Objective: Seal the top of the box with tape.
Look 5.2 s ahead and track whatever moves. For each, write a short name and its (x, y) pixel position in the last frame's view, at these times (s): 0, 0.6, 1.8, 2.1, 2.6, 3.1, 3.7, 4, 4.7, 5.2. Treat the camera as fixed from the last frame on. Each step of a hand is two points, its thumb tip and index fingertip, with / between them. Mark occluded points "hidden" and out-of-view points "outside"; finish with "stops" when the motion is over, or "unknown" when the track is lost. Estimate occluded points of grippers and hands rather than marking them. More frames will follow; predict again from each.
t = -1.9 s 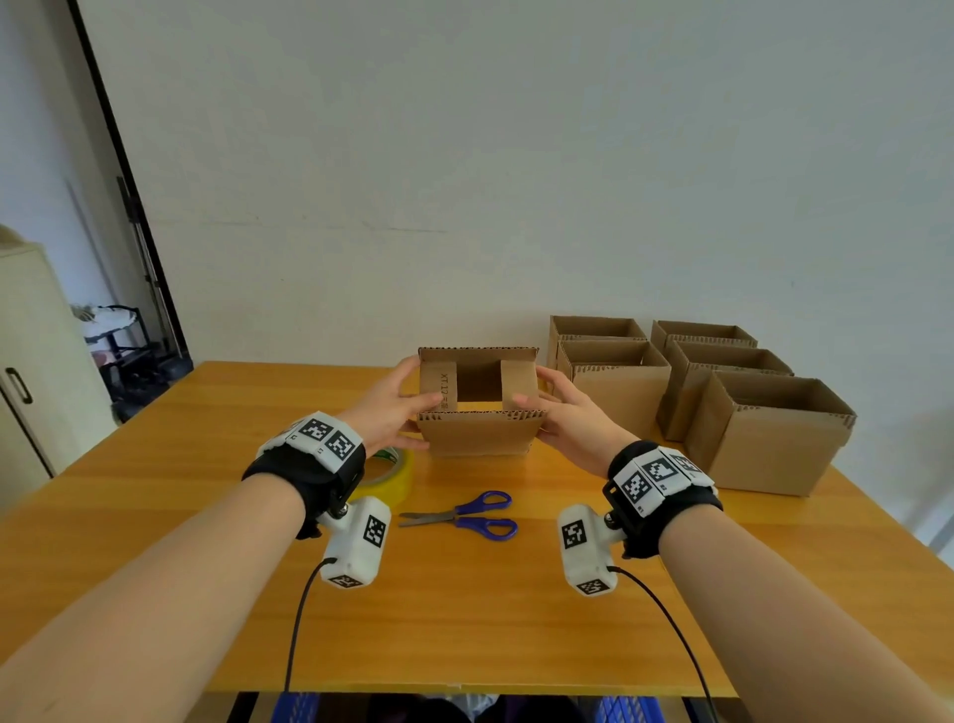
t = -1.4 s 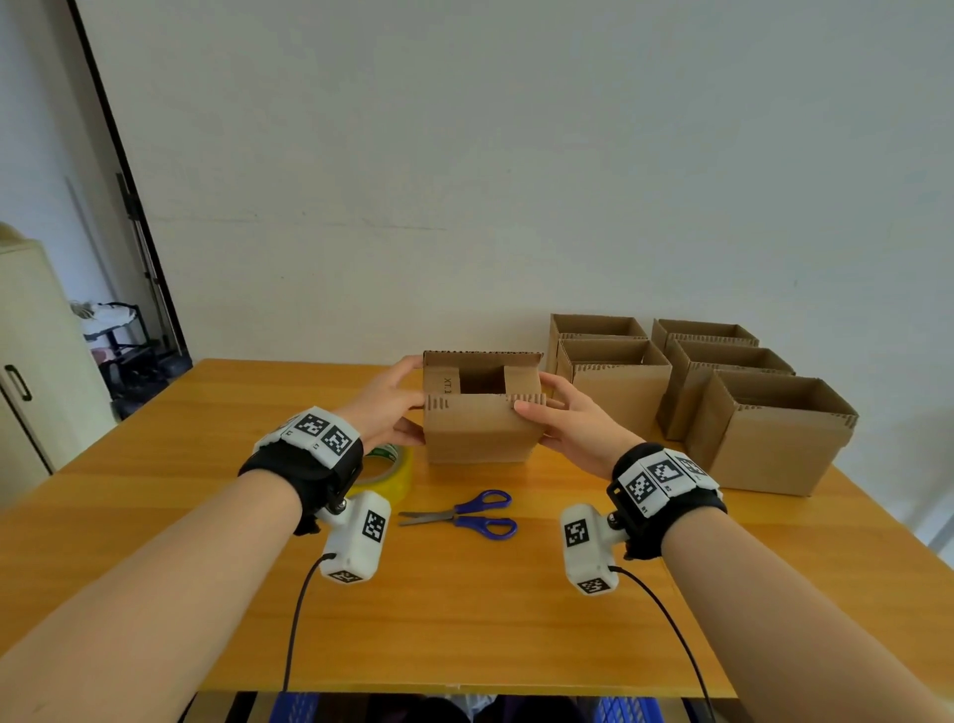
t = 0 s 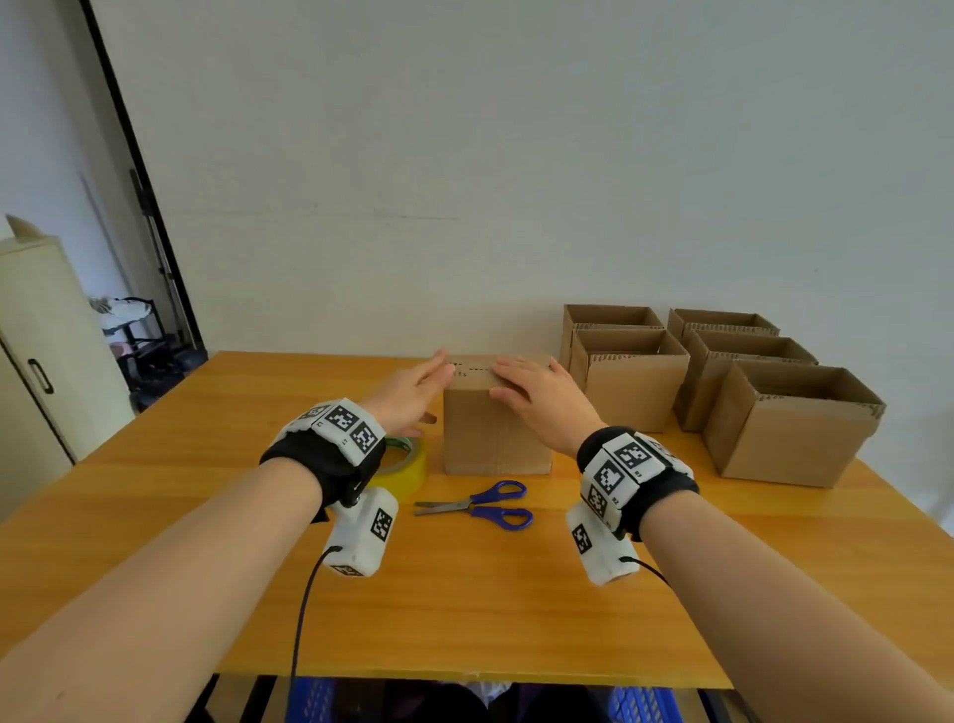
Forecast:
yellow tape roll: (398, 468) (390, 459) (451, 345) (451, 348) (453, 349) (452, 350) (460, 355) (457, 354) (468, 315) (479, 302)
left hand: (455, 370)/(448, 357) (405, 486)/(420, 424) (481, 373)/(499, 346) (480, 371)/(474, 338) (482, 371)/(477, 337) (483, 369)/(485, 335) (418, 398)/(461, 319) (438, 391)/(413, 321) (452, 313)/(425, 298) (446, 328)/(457, 313)
right hand: (495, 383)/(491, 359) (495, 381)/(491, 361) (503, 364)/(489, 328) (497, 354)/(481, 344) (498, 354)/(492, 349) (507, 351)/(498, 355) (504, 360)/(511, 352) (504, 354)/(519, 347) (517, 336)/(528, 343) (528, 328)/(537, 342)

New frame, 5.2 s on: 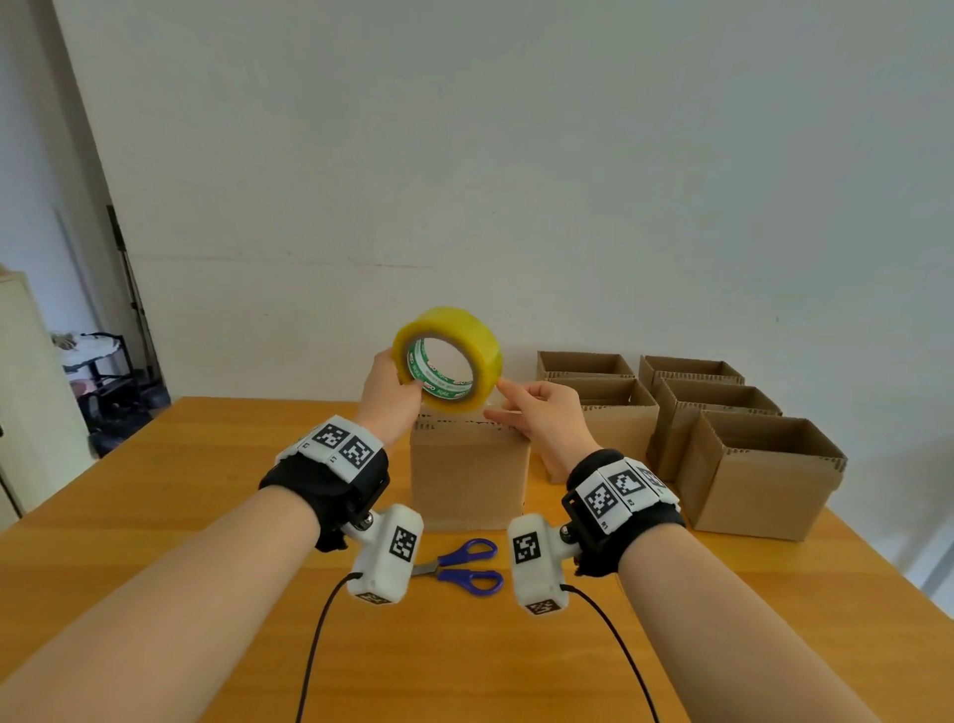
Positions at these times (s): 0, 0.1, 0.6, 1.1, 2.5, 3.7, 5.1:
yellow tape roll: (446, 359) (451, 362) (456, 355) (459, 366) (476, 375) (426, 370) (340, 419)
left hand: (415, 381)/(426, 366) (415, 374)/(427, 374) (435, 369)/(428, 357) (431, 375)/(438, 378) (456, 372)/(432, 373) (392, 355)/(388, 346) (305, 404)/(314, 385)
right hand: (497, 382)/(506, 396) (503, 381)/(510, 397) (507, 384)/(511, 396) (546, 395)/(537, 392) (527, 447)/(542, 433) (476, 456)/(501, 395) (478, 455)/(500, 396)

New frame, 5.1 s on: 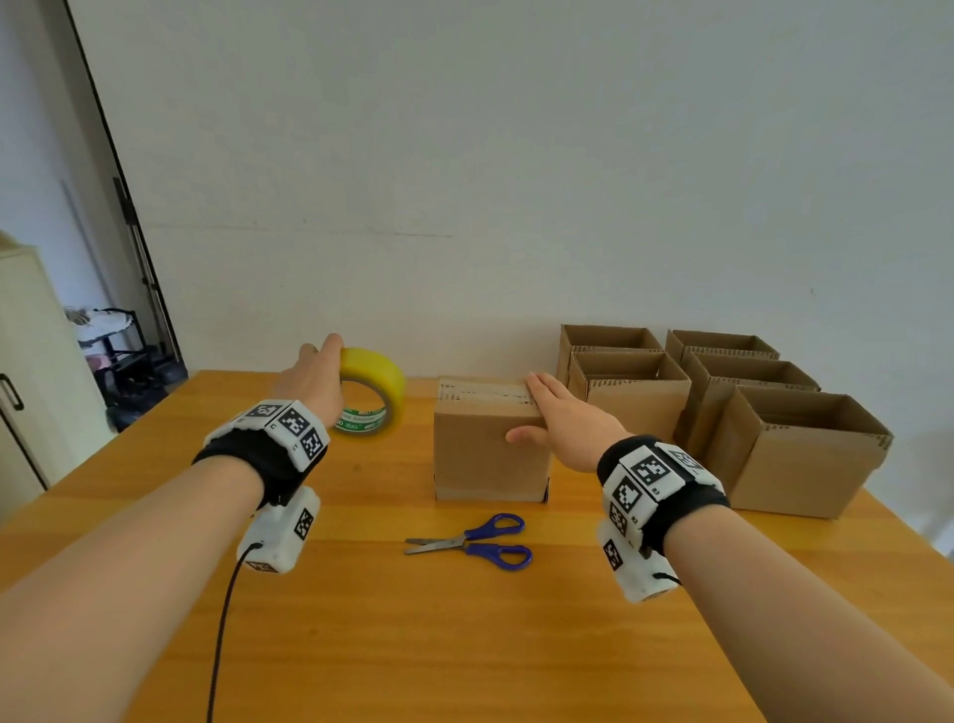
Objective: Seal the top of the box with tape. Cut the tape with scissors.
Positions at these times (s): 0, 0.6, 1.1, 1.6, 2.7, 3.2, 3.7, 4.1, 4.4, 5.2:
yellow tape roll: (362, 392) (368, 407) (361, 408) (366, 424) (374, 483) (372, 486) (365, 487) (362, 487) (361, 488) (363, 447)
blue-handled scissors: (474, 543) (474, 543) (474, 543) (474, 543) (474, 543) (476, 537) (477, 486) (456, 462) (451, 453) (458, 449)
left hand: (327, 377)/(335, 358) (342, 394)/(339, 378) (360, 393)/(353, 375) (400, 397)/(386, 389) (426, 439)/(419, 412) (419, 441)/(412, 413) (408, 436)/(410, 412) (407, 437)/(409, 412) (410, 432)/(409, 414) (392, 447)/(391, 423)
right hand: (505, 430)/(526, 370) (474, 424)/(519, 353) (427, 416)/(433, 365) (431, 416)/(435, 369) (507, 513)/(505, 507) (509, 539)/(512, 525) (464, 509)/(490, 529) (440, 454)/(459, 500) (437, 453)/(454, 490) (447, 462)/(463, 484)

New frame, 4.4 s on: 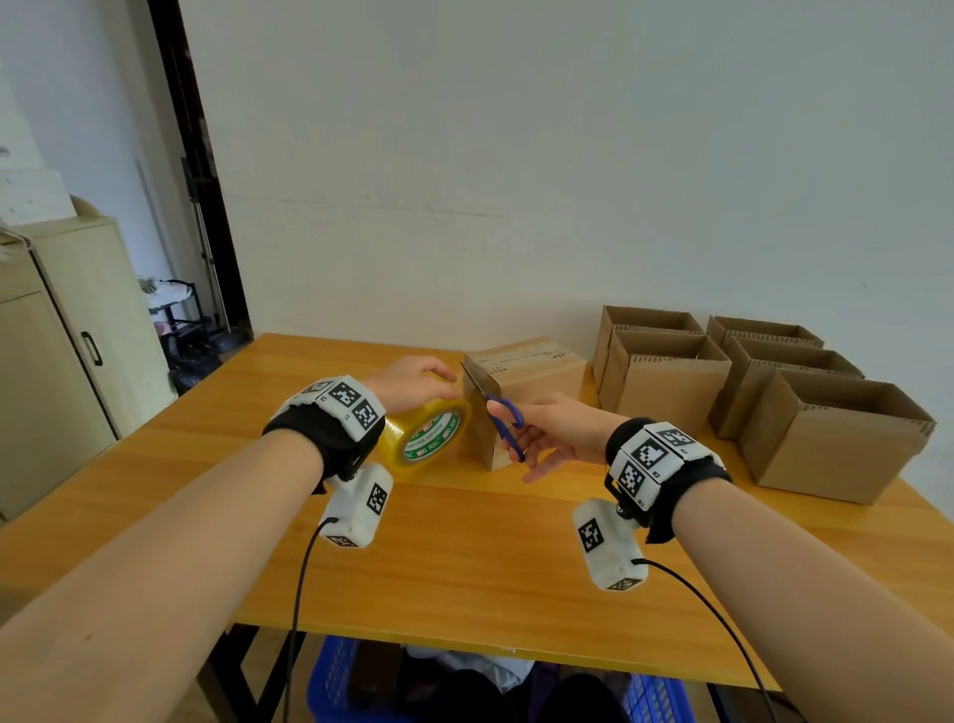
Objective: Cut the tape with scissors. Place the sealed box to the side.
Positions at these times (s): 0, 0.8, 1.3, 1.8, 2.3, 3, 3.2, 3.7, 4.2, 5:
yellow tape roll: (423, 426) (425, 393) (404, 433) (385, 429) (421, 447) stops
blue-handled scissors: (498, 410) (505, 406) (504, 412) (505, 415) (502, 414) (501, 470) (499, 472) (496, 485) stops
left hand: (461, 389)/(459, 375) (443, 403)/(442, 382) (424, 431)/(430, 420) (426, 450)/(423, 424) (441, 395)/(486, 349) (491, 378)/(491, 361) (506, 395)/(486, 362) (484, 381)/(471, 338) (485, 356)/(480, 325) (501, 368)/(487, 339)
right hand: (488, 405)/(500, 442) (496, 415)/(509, 437) (495, 424)/(511, 443) (494, 426)/(512, 448) (497, 435)/(529, 452) (514, 483)/(538, 466) (517, 486)/(533, 469) (517, 496)/(525, 481) (533, 362)/(530, 344) (529, 361)/(538, 339)

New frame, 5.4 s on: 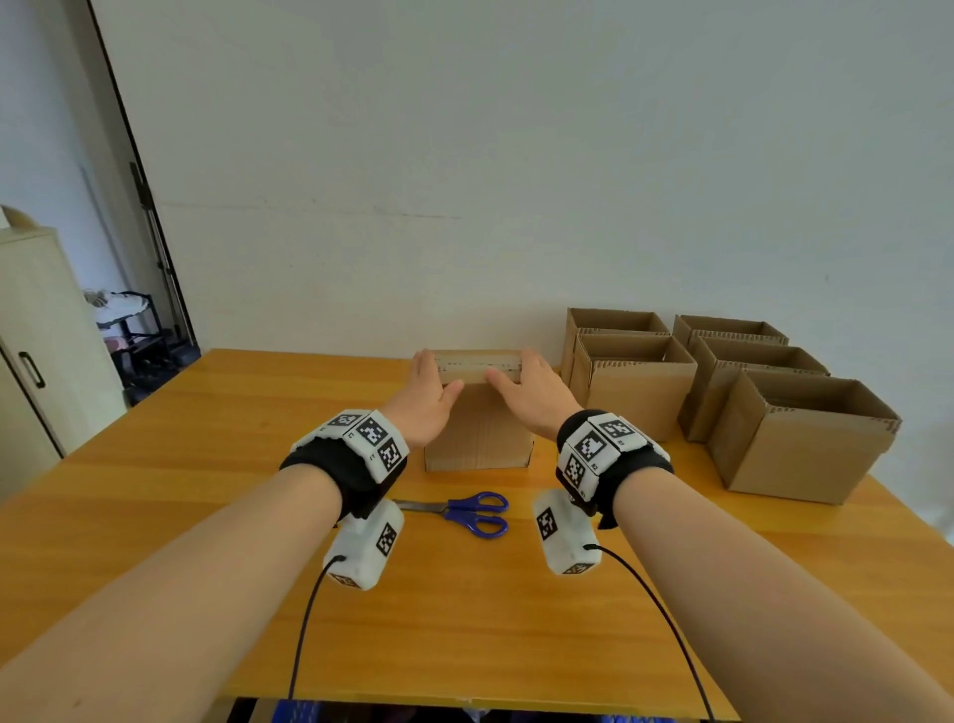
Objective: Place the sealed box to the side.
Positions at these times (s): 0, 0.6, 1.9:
small cardboard box: (477, 413) (482, 411) (476, 371)
left hand: (461, 385)/(429, 349) (458, 372)/(442, 373) (431, 322)/(428, 342)
right hand: (487, 371)/(517, 356) (521, 347)/(534, 378) (526, 397)/(526, 344)

